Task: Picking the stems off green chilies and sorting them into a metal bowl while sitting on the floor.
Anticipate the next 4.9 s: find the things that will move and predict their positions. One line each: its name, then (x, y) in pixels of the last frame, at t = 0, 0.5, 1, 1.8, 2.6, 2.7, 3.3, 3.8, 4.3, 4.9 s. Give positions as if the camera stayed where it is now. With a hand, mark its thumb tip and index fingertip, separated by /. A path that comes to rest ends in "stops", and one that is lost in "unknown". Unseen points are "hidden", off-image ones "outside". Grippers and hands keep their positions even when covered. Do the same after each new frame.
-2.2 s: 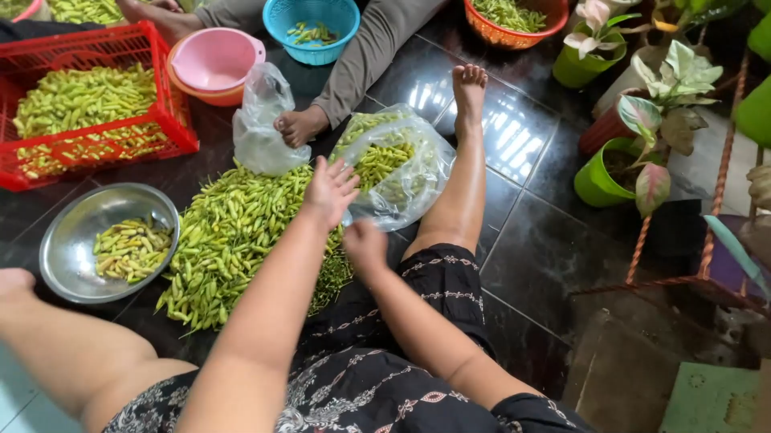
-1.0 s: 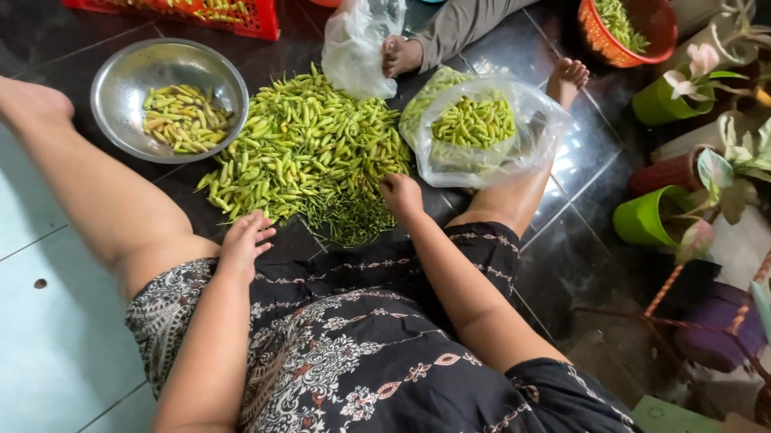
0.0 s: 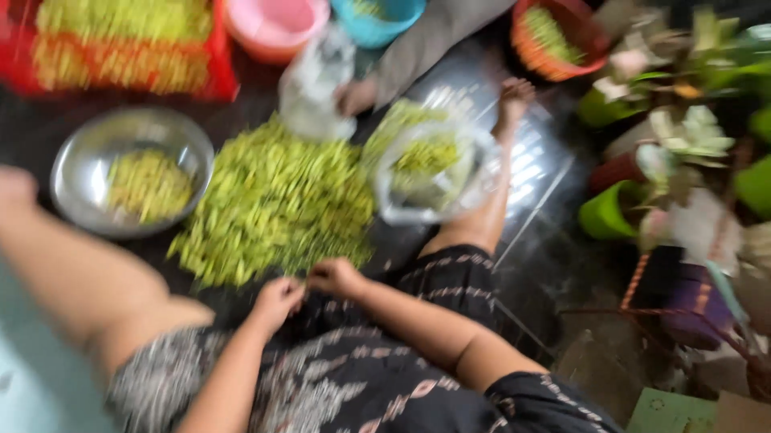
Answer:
left hand: (305, 289)/(300, 300) (319, 277)/(322, 284) (305, 289)/(305, 298) (304, 296)/(314, 295) (318, 294)/(317, 296) (319, 294)/(317, 297) (308, 288)/(313, 292) (311, 287)/(318, 289) (308, 278)/(314, 286) (307, 283)/(307, 285)
right hand: (309, 284)/(311, 282) (322, 299)/(328, 299) (320, 292)/(323, 289) (365, 232)/(371, 231) (315, 288)/(320, 288) (314, 288)/(321, 289) (332, 243)/(333, 242) (304, 210)/(306, 214) (315, 274)/(320, 263) (321, 286)/(322, 280)

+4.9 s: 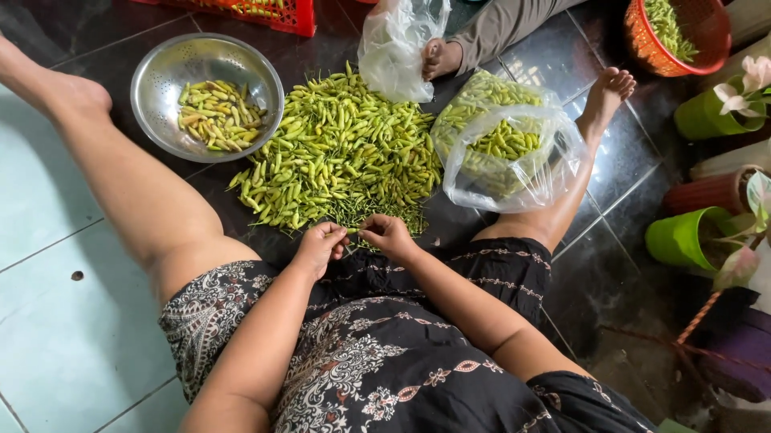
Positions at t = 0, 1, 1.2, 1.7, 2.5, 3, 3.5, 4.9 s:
left hand: (345, 229)/(345, 231) (348, 234)/(350, 231) (344, 231)/(351, 228) (357, 229)/(354, 224) (363, 241)/(358, 240) (356, 235)/(353, 235) (344, 225)/(348, 225) (362, 232)/(359, 232)
right hand: (359, 235)/(360, 230) (352, 171)/(356, 164) (352, 167)/(357, 164) (362, 218)/(369, 222) (358, 223)/(371, 235) (389, 205)/(396, 215) (345, 170)/(346, 165) (363, 217)/(366, 220)

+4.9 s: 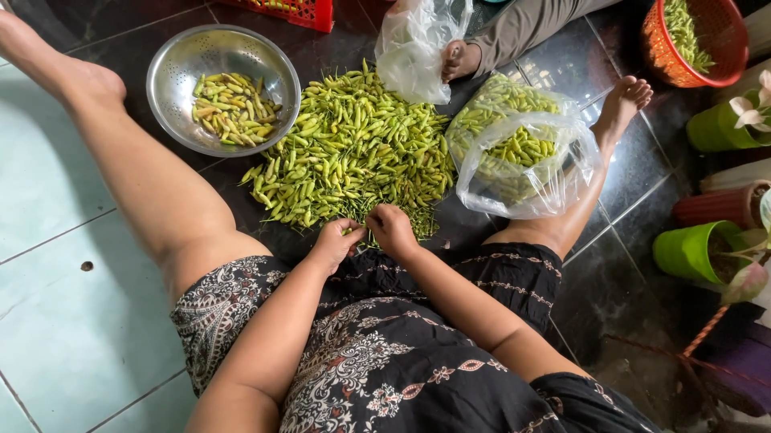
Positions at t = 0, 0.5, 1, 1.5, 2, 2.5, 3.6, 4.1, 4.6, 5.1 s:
handful of green chilies: (348, 231) (333, 226) (330, 230) (357, 245) (349, 236) (344, 233) (338, 224) (334, 234) stops
left hand: (367, 230)/(364, 231) (331, 211)/(332, 214) (328, 217)/(332, 214) (362, 234)/(359, 236) (363, 235)/(359, 239) (346, 221)/(353, 216) (355, 225)/(352, 220) (340, 219)/(343, 211) (339, 214)/(338, 214) (340, 218)/(338, 219)
right hand: (368, 216)/(371, 219) (336, 182)/(344, 181) (345, 187)/(348, 188) (369, 245)/(373, 245) (375, 232)/(382, 236) (360, 179)/(366, 175) (365, 225)/(370, 227) (347, 168)/(351, 163) (341, 166)/(344, 161) (341, 166)/(344, 160)

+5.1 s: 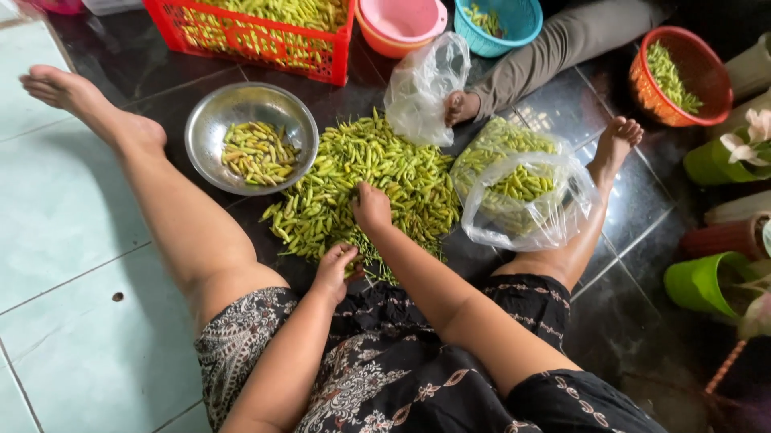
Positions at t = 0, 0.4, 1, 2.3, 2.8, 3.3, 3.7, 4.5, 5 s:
handful of green chilies: (349, 265) (351, 266) (362, 275) (357, 266) (362, 270) (363, 273) (353, 267) (317, 248) (351, 272)
left hand: (356, 246)/(353, 248) (359, 247)/(355, 245) (379, 263)/(373, 263) (361, 248)/(369, 250) (369, 257)/(369, 256) (378, 262)/(373, 263) (360, 250)/(358, 250) (313, 226)/(318, 229) (361, 252)/(358, 256)
right hand: (357, 198)/(360, 193) (373, 217)/(379, 204) (377, 258)/(382, 263) (362, 200)/(363, 197) (377, 252)/(381, 255) (378, 251)/(383, 260) (408, 245)/(408, 232) (348, 201)/(346, 200) (364, 257)/(368, 254)

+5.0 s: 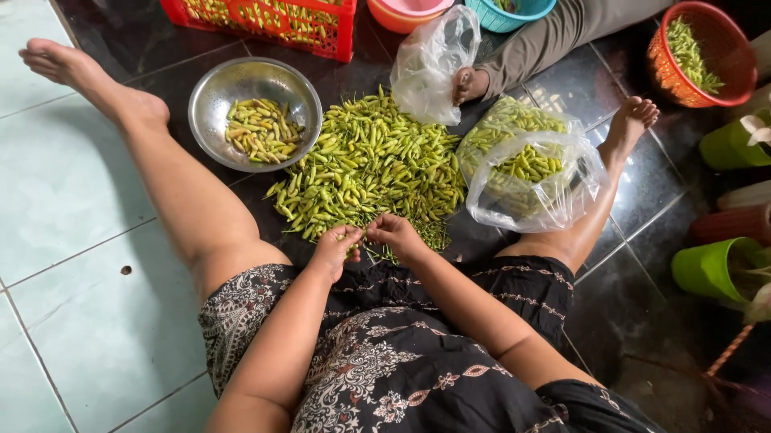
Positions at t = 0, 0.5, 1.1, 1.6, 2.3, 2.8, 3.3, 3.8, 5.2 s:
clear plastic bag of green chilies: (529, 165) (529, 165) (529, 165) (529, 165) (535, 159) (556, 146) (569, 132) (550, 156) (538, 173)
left hand: (361, 229)/(358, 232) (366, 237)/(361, 244) (351, 233)/(355, 236) (499, 160)/(495, 162) (506, 149)/(506, 128) (505, 112)/(498, 105) (481, 126)/(481, 118) (479, 140)/(476, 135) (287, 229)/(284, 227)
right hand: (364, 232)/(368, 230) (369, 233)/(381, 242) (395, 259)/(400, 248) (416, 244)/(425, 241) (535, 183)/(554, 196) (604, 152)/(650, 120) (643, 117)/(642, 106) (563, 187)/(557, 150) (398, 201)/(396, 183)

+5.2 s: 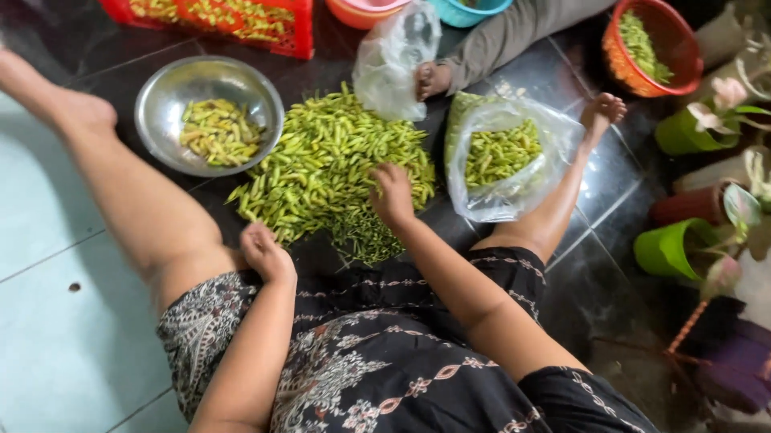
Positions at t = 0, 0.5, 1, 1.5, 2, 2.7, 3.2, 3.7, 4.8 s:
single green chili: hidden hidden hidden hidden hidden (334, 236) (331, 238) (291, 240) (333, 240)
left hand: (261, 223)/(257, 221) (223, 241)/(216, 227) (235, 234)/(236, 220) (238, 240)/(239, 225) (284, 224)/(280, 219) (341, 246)/(338, 244) (336, 242)/(332, 251) (284, 222)/(285, 226) (338, 236)/(334, 242)
right hand: (372, 189)/(369, 171) (273, 236)/(269, 225) (347, 181)/(346, 173) (293, 221)/(288, 218) (301, 212)/(301, 211) (338, 230)/(347, 239) (363, 205)/(374, 212) (357, 231)/(363, 230) (347, 235)/(354, 241)

